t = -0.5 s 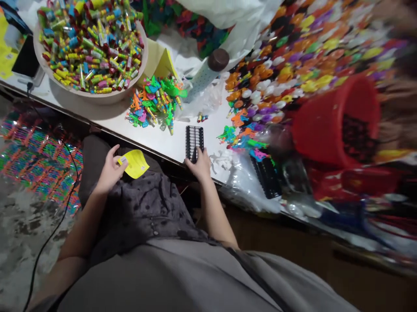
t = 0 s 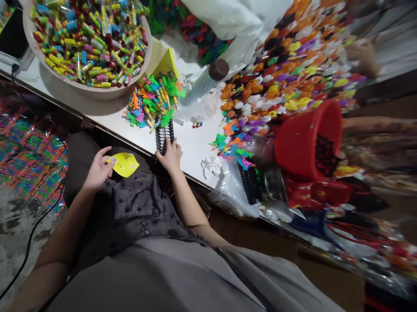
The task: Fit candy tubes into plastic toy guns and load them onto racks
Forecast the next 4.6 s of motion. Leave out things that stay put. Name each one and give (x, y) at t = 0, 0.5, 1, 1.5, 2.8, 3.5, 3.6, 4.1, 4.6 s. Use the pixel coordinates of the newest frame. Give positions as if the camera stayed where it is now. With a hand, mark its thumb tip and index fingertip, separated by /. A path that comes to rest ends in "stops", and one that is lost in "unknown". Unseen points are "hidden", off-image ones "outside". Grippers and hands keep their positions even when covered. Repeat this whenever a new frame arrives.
black plastic rack: (165, 137) (188, 154) (171, 144) (152, 142) (155, 137) stops
yellow sticker sheet: (124, 164) (118, 157) (113, 156) (132, 154) (163, 149) stops
left hand: (117, 162)/(111, 148) (110, 157)/(107, 153) (99, 154)/(95, 155) (119, 149)/(116, 153) (152, 143)/(150, 145) (152, 143)/(150, 145) (152, 143)/(150, 145) (152, 143)/(151, 141) (156, 142)/(151, 132)
right hand: (158, 152)/(167, 139) (185, 168)/(194, 155) (175, 162)/(177, 147) (158, 154)/(160, 144) (172, 154)/(179, 144) (172, 154)/(177, 143) (172, 153)/(177, 142) (170, 152)/(175, 143) (170, 154)/(174, 144)

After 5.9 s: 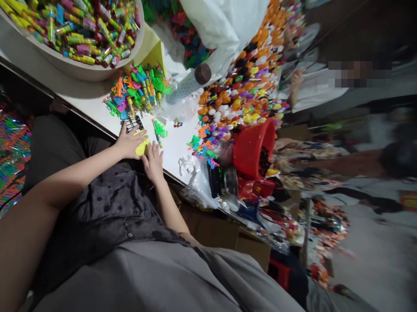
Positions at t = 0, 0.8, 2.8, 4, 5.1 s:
green toy gun: (159, 130) (159, 130) (168, 122) (156, 123) (159, 123)
blue toy gun: hidden hidden (117, 90) hidden (145, 121)
left hand: (142, 156)/(150, 137) (139, 162)/(143, 139) (128, 107)/(128, 102) unknown
right hand: (143, 156)/(148, 144) (142, 166)/(141, 153) (161, 126)/(160, 127) (148, 125)/(150, 126) (152, 126)/(150, 123)

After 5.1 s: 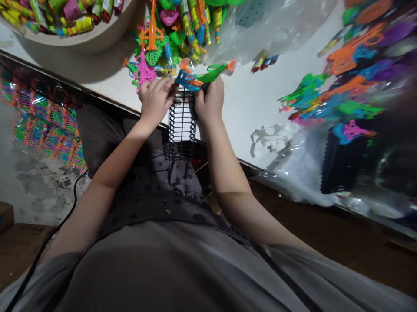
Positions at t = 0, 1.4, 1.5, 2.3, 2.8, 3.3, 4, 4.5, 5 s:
green toy gun: (212, 75) (207, 75) (208, 74) (205, 72) (208, 76) (208, 75) (199, 75) stops
blue toy gun: (187, 80) (178, 78) (179, 77) (185, 80) (187, 83) stops
pink toy gun: (144, 73) (144, 73) (144, 73) (144, 73) (144, 73) (144, 73) (124, 110) (98, 150) (118, 150)
orange and green toy gun: (152, 39) (152, 39) (152, 39) (152, 39) (152, 39) (152, 39) (152, 39) (147, 44) (193, 58)
left hand: (176, 92)/(173, 86) (173, 90)/(171, 86) (172, 90)/(170, 85) (176, 88)/(175, 85) (176, 90)/(179, 84) (161, 105)/(163, 92) (120, 133)/(122, 125) (107, 154)/(105, 149) (125, 149)/(120, 142)
right hand: (198, 86)/(196, 79) (194, 86)/(192, 79) (194, 86)/(192, 79) (192, 86)/(188, 79) (193, 91)/(191, 91) (194, 93)/(193, 92) (182, 47)/(186, 49) (141, 49)/(152, 54) unknown

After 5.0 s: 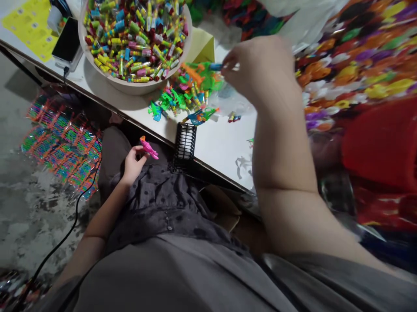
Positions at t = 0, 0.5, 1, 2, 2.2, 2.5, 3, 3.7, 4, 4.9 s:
pink toy gun: (149, 149) (213, 148) (234, 142) (234, 142) (234, 142) (234, 142) (234, 142) (229, 146) (235, 132) (220, 125)
orange and green toy gun: (201, 106) (232, 119) (224, 126) (224, 126) (224, 126) (220, 126) (234, 120) (182, 119) (183, 111) (184, 114)
left hand: (148, 154)/(145, 149) (193, 149)/(196, 146) (198, 123)/(193, 112) (190, 115)/(189, 111) (189, 113)/(188, 111) (186, 115)/(186, 108) (184, 139)/(187, 135) (179, 133)/(173, 130) (179, 121)/(177, 120) (177, 124)/(175, 123)

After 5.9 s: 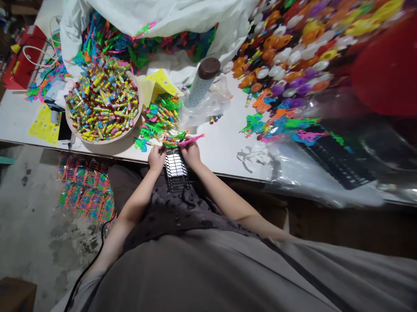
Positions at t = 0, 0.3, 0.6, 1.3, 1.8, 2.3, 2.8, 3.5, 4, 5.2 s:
pink toy gun: (191, 140) (186, 139) (180, 141) (185, 143) (189, 142) (186, 138) (186, 138) (186, 138) (186, 138) hidden
orange and green toy gun: (169, 143) (170, 143) (171, 144) (173, 146) (177, 147) hidden hidden hidden hidden hidden
blue and green toy gun: (141, 144) (141, 144) (141, 144) (141, 144) (141, 144) (138, 155) (142, 173) (141, 162) (169, 154) (172, 147)
green and pink toy gun: hidden hidden hidden hidden hidden hidden hidden (196, 146) (192, 148) (188, 139)
left hand: (166, 148)/(163, 150) (166, 149)/(164, 151) (166, 149)/(163, 150) (169, 152)/(166, 153) (163, 152)/(165, 149) (151, 160)/(150, 158) (139, 182)/(140, 181) (151, 165)/(147, 162) (166, 155)/(165, 156) (171, 153)/(169, 154)
right hand: (181, 144)/(182, 139) (180, 145)/(180, 139) (178, 146)/(181, 140) (180, 152)/(185, 150) (181, 152)/(184, 148) (168, 118)/(171, 115) (184, 120)/(184, 119) (185, 153)/(185, 150) (185, 151)/(184, 149) (182, 150)/(185, 147)

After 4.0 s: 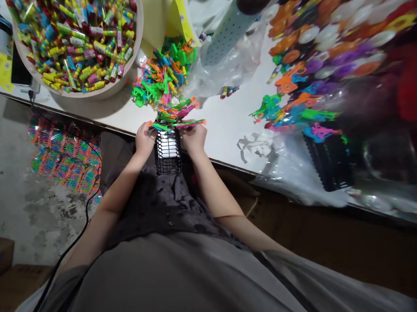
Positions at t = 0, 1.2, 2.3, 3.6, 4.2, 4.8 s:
blue and green toy gun: (160, 127) (167, 117) (174, 125) hidden hidden hidden
green and pink toy gun: (189, 123) (186, 110) (196, 120) hidden hidden hidden
pink and green toy gun: hidden hidden hidden (190, 84) (227, 116) (190, 133)
orange and green toy gun: hidden hidden hidden hidden (173, 115) (117, 146)
left hand: (157, 127)/(155, 129) (163, 126)/(160, 127) (166, 128)/(166, 126) (128, 134)/(126, 135) (153, 157)/(150, 145) (126, 155)/(130, 157)
right hand: (180, 126)/(179, 124) (177, 124)/(180, 121) (182, 128)/(186, 134) (193, 92)/(193, 88) (221, 128)/(219, 113) (182, 141)/(182, 133)

